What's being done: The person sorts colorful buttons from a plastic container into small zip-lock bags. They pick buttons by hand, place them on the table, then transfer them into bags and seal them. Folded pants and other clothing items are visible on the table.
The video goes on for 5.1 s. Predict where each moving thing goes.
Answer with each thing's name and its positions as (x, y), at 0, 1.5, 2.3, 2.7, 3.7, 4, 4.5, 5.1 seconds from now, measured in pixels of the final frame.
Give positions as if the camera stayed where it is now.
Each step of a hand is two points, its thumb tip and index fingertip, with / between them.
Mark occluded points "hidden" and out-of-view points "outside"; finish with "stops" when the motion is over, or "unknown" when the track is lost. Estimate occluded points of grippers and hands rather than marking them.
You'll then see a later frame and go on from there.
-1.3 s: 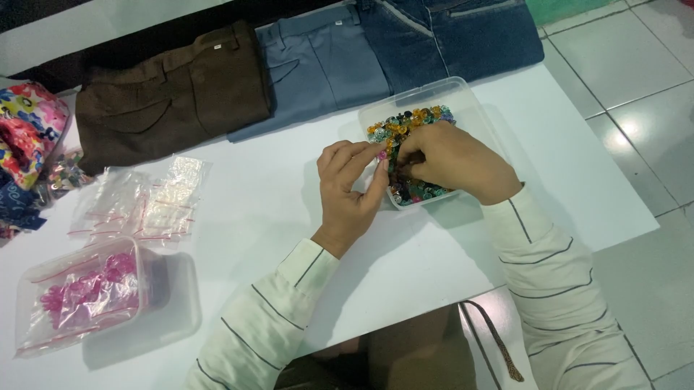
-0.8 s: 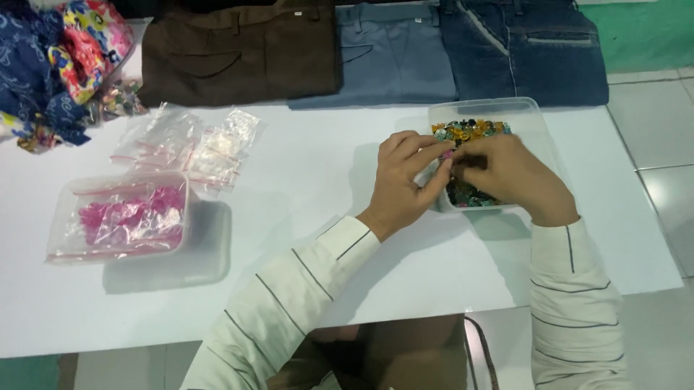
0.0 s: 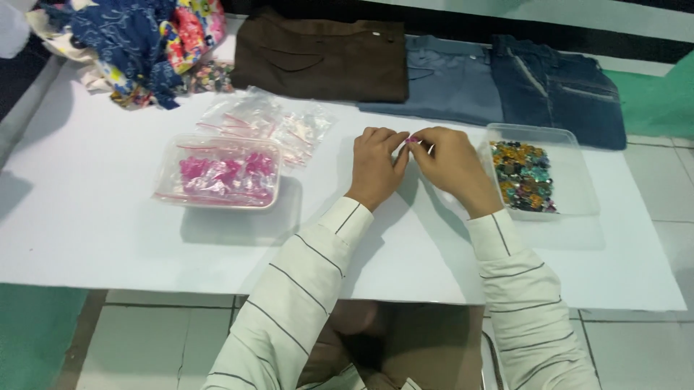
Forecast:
pink button: (409, 141) (384, 143) stops
pink button: (414, 140) (390, 143) stops
left hand: (406, 147)/(408, 138) (382, 168)/(377, 173) (451, 224)/(436, 234) (525, 168)/(541, 157) (518, 162)/(525, 153) stops
right hand: (414, 145)/(413, 141) (397, 163)/(408, 180) (459, 261)/(456, 257) (546, 187)/(534, 183) (533, 165)/(518, 168) (525, 188)/(519, 176) (524, 188)/(518, 182) (533, 169)/(532, 162)

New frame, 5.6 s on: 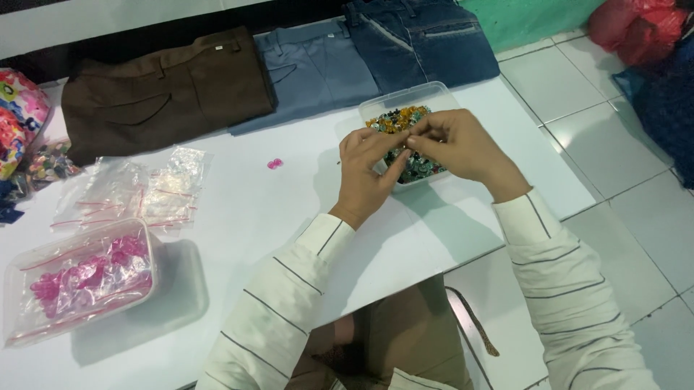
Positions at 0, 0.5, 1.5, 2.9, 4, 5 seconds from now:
pink button: hidden hidden (387, 137) (316, 167) (272, 174) (273, 172)
left hand: (407, 152)/(409, 133) (406, 151)/(407, 138) (387, 140)/(392, 133) (313, 169)/(314, 161) (272, 180)/(270, 174) (350, 177)/(362, 160)
right hand: (410, 143)/(404, 139) (408, 146)/(403, 140) (415, 146)/(406, 138) (322, 172)/(313, 165) (282, 174)/(279, 169) (432, 133)/(430, 140)

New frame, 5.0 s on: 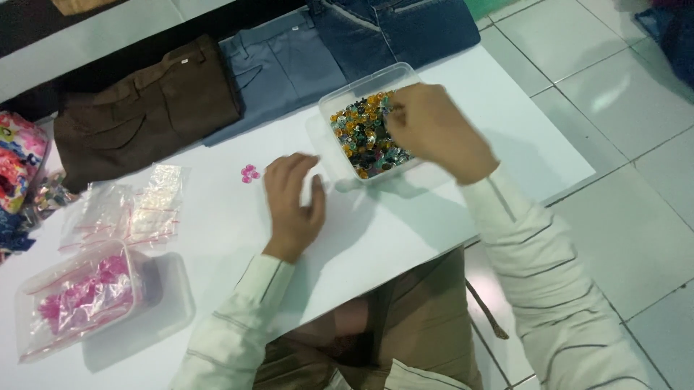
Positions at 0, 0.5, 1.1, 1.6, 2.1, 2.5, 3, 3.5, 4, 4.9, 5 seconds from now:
left hand: (313, 176)/(320, 159) (343, 153)/(357, 129) (337, 149)/(352, 126) (339, 150)/(354, 129) (339, 149)/(355, 129) (339, 150)/(356, 130) (339, 150)/(357, 132) (339, 151)/(355, 136) (352, 140)/(350, 122) (348, 140)/(354, 135) (349, 139)/(355, 135)
right hand: (397, 119)/(399, 126) (406, 146)/(408, 126) (388, 113)/(387, 105) (378, 135)/(369, 133) (378, 159)/(373, 168) (393, 129)/(386, 136) (394, 131)/(393, 134) (374, 135)/(368, 131) (353, 131)/(352, 140) (381, 145)/(380, 147) (385, 153)/(387, 154)

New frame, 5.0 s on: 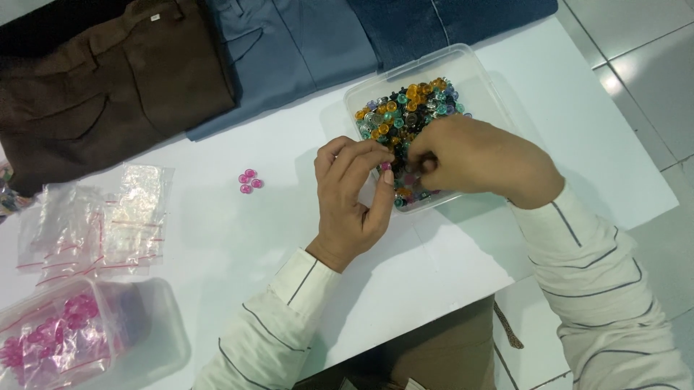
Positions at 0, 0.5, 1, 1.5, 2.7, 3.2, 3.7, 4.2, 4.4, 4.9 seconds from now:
pink button: (386, 166) (383, 159) (356, 162) (268, 199) (257, 190) (255, 198) stops
pink button: hidden hidden (361, 151) (278, 189) (262, 192) (265, 196) stops
left hand: (386, 170)/(395, 163) (384, 162)/(388, 152) (353, 183)/(353, 167) (259, 222)/(253, 213) (243, 214)/(242, 208) (244, 220)/(236, 215) (327, 269)/(330, 263) (389, 210)/(411, 178) (380, 206)/(404, 173) (367, 198)/(387, 163)
right hand: (425, 176)/(424, 173) (405, 169)/(404, 168) (358, 179)/(354, 171) (266, 217)/(267, 207) (258, 213)/(254, 203) (269, 219)/(265, 206) (347, 285)/(334, 264) (454, 184)/(457, 199) (406, 187)/(461, 224) (419, 151)/(416, 151)

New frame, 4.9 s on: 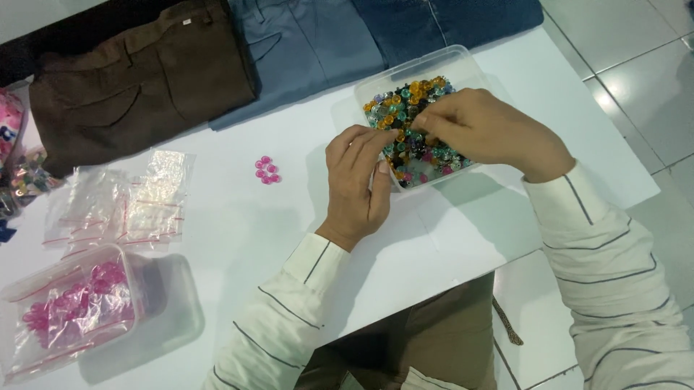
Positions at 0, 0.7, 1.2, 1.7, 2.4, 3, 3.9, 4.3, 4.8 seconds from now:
left hand: (380, 163)/(398, 134) (381, 164)/(400, 142) (381, 162)/(400, 141) (383, 161)/(401, 142) (389, 154)/(406, 138) (422, 156)/(411, 160) (401, 133)/(404, 125) (404, 128)/(413, 138) (424, 110)/(435, 101)
right hand: (425, 125)/(422, 130) (432, 119)/(421, 113) (438, 113)/(423, 110) (454, 132)/(438, 129) (473, 125)/(456, 122) (469, 101)/(448, 112) (468, 104)/(465, 121) (464, 94)/(442, 97) (485, 46)/(459, 39)

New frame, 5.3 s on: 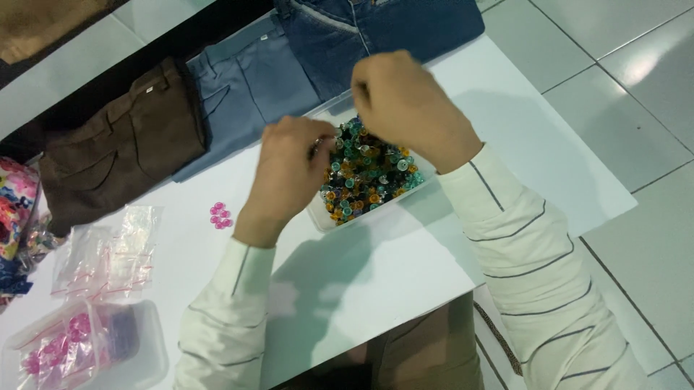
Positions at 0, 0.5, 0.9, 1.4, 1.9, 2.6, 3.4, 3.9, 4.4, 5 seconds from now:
pink button: (334, 135) (309, 140) (304, 146) (299, 150) (296, 150) (298, 152) (302, 150) (299, 150) (285, 152) (252, 196)
pink button: hidden hidden hidden hidden hidden hidden hidden hidden (302, 143) (240, 186)
left hand: (322, 143)/(336, 146) (303, 142)/(311, 135) (300, 147)/(310, 143) (297, 150)/(307, 148) (294, 150)/(305, 148) (298, 150)/(307, 148) (302, 151)/(308, 143) (300, 152)/(307, 143) (287, 157)/(288, 147) (255, 200)/(250, 192)
right hand: (362, 90)/(374, 112) (362, 140)/(355, 133) (359, 174)/(361, 183) (357, 190)/(352, 205) (362, 165)/(354, 181) (360, 181)/(361, 189) (362, 182)/(364, 186) (368, 174)/(369, 179) (310, 146)/(299, 145) (243, 193)/(223, 174)

